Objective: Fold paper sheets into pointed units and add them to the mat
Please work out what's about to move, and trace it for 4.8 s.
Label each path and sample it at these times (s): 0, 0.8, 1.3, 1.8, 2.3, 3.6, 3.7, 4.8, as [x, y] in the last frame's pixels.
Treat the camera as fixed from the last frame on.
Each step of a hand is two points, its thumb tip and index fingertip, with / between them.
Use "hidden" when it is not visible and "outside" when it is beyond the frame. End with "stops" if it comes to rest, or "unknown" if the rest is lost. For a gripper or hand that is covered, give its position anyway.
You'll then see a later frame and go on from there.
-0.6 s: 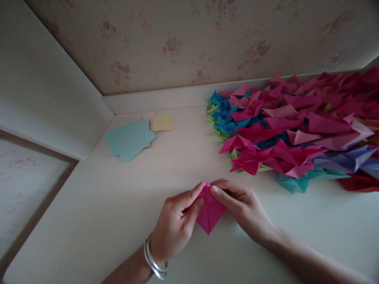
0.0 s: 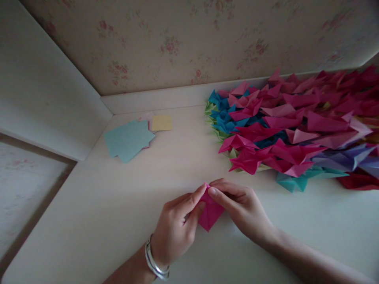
folded bright pink paper: [210, 208] [212, 208] [214, 215] [208, 213] [198, 201] [197, 200] [197, 200] [192, 193]
left hand: [200, 205]/[210, 183] [204, 209]/[207, 182] [219, 213]/[216, 187] [209, 204]/[203, 187] [195, 193]/[186, 180] [198, 194]/[199, 199] [199, 193]/[199, 200] [195, 198]/[194, 198]
right hand: [209, 189]/[206, 200] [210, 191]/[208, 201] [204, 196]/[205, 186] [207, 195]/[207, 192] [209, 196]/[205, 195] [211, 190]/[209, 190] [211, 190]/[210, 189] [207, 194]/[203, 194]

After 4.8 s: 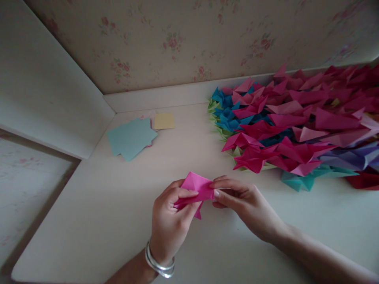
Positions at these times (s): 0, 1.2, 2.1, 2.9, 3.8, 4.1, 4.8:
folded bright pink paper: [197, 192] [209, 202] [212, 209] [210, 213] [219, 206] [211, 216] [202, 218]
left hand: [199, 196]/[198, 196] [200, 192]/[193, 171] [210, 197]/[208, 182] [212, 198]/[208, 185] [215, 232]/[198, 169] [214, 203]/[205, 181] [208, 200]/[201, 183]
right hand: [212, 192]/[208, 193] [211, 192]/[218, 200] [213, 193]/[215, 204] [209, 194]/[214, 189] [220, 182]/[226, 183] [214, 193]/[218, 196] [222, 207]/[205, 203]

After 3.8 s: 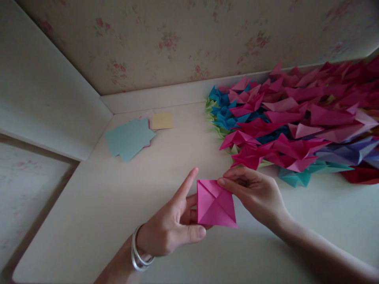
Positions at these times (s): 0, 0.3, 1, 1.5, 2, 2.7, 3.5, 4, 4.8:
folded bright pink paper: [216, 204] [208, 213] [199, 216] [202, 194] [210, 211] [208, 203] [212, 200] [217, 203] [218, 202]
left hand: [211, 229]/[195, 168] [211, 200]/[203, 179] [205, 198]/[198, 182] [207, 205]/[204, 205] [211, 206]/[219, 211] [196, 202]/[206, 196] [193, 201]/[207, 199] [196, 206]/[211, 209] [199, 208]/[217, 207]
right hand: [217, 179]/[222, 181] [211, 191]/[215, 194] [219, 204]/[201, 200] [219, 192]/[215, 195] [221, 203]/[210, 203] [224, 189]/[218, 193] [231, 187]/[230, 198] [236, 176]/[222, 177] [212, 198]/[214, 193]

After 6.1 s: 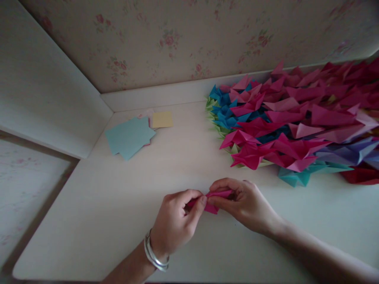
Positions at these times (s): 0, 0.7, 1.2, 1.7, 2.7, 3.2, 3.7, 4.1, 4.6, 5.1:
folded bright pink paper: [211, 201] [209, 208] [207, 208] [208, 199] [209, 197] [207, 202] [205, 203] [205, 201] [205, 201] [212, 196]
left hand: [205, 199]/[207, 207] [207, 199]/[211, 207] [202, 199]/[206, 210] [202, 195]/[209, 198] [208, 199]/[216, 186] [210, 206]/[212, 184] [208, 204]/[207, 180] [209, 203]/[207, 178] [209, 202]/[208, 179] [204, 209]/[217, 185]
right hand: [208, 198]/[209, 196] [209, 196]/[207, 202] [212, 193]/[214, 205] [216, 185]/[214, 181] [209, 194]/[209, 202] [208, 198]/[213, 211] [206, 197]/[204, 201] [206, 197]/[202, 198] [209, 196]/[205, 197] [214, 199]/[203, 188]

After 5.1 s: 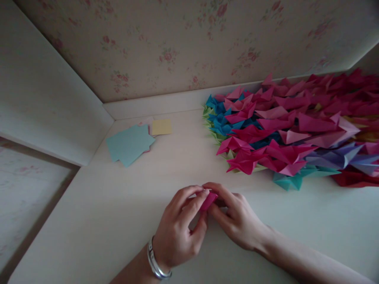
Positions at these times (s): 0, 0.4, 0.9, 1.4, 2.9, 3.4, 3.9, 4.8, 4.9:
folded bright pink paper: [208, 201] [209, 197] [204, 205] [204, 217] [210, 214] [205, 203] [211, 207] [219, 214] [220, 214]
left hand: [202, 214]/[213, 190] [198, 210]/[205, 182] [197, 206]/[205, 191] [201, 197]/[198, 189] [205, 203]/[202, 218] [211, 206]/[211, 225] [214, 214]/[210, 244] [210, 217]/[212, 203] [211, 220]/[213, 205]
right hand: [211, 204]/[201, 193] [215, 202]/[203, 187] [212, 205]/[201, 192] [217, 205]/[194, 205] [207, 194]/[208, 208] [211, 192]/[210, 202] [211, 189]/[217, 206] [210, 188]/[205, 201] [210, 189]/[205, 198]

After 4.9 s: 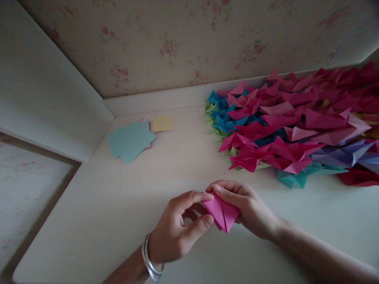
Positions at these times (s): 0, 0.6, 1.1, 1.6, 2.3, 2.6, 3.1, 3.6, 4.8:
folded bright pink paper: [222, 211] [210, 197] [208, 197] [207, 195] [200, 192] [203, 185] [201, 184] stops
left hand: [214, 218]/[215, 202] [200, 200]/[206, 194] [199, 202]/[205, 197] [198, 194]/[202, 184] [193, 188]/[193, 177] [197, 194]/[199, 191] [192, 191]/[194, 190] [189, 185]/[188, 185] [190, 190]/[192, 190]
right hand: [212, 186]/[206, 195] [221, 182]/[208, 182] [217, 201]/[211, 199] [213, 192]/[214, 193] [209, 191]/[208, 191] [215, 187]/[213, 185] [211, 187]/[208, 184] [213, 183]/[212, 187] [210, 188]/[210, 188]

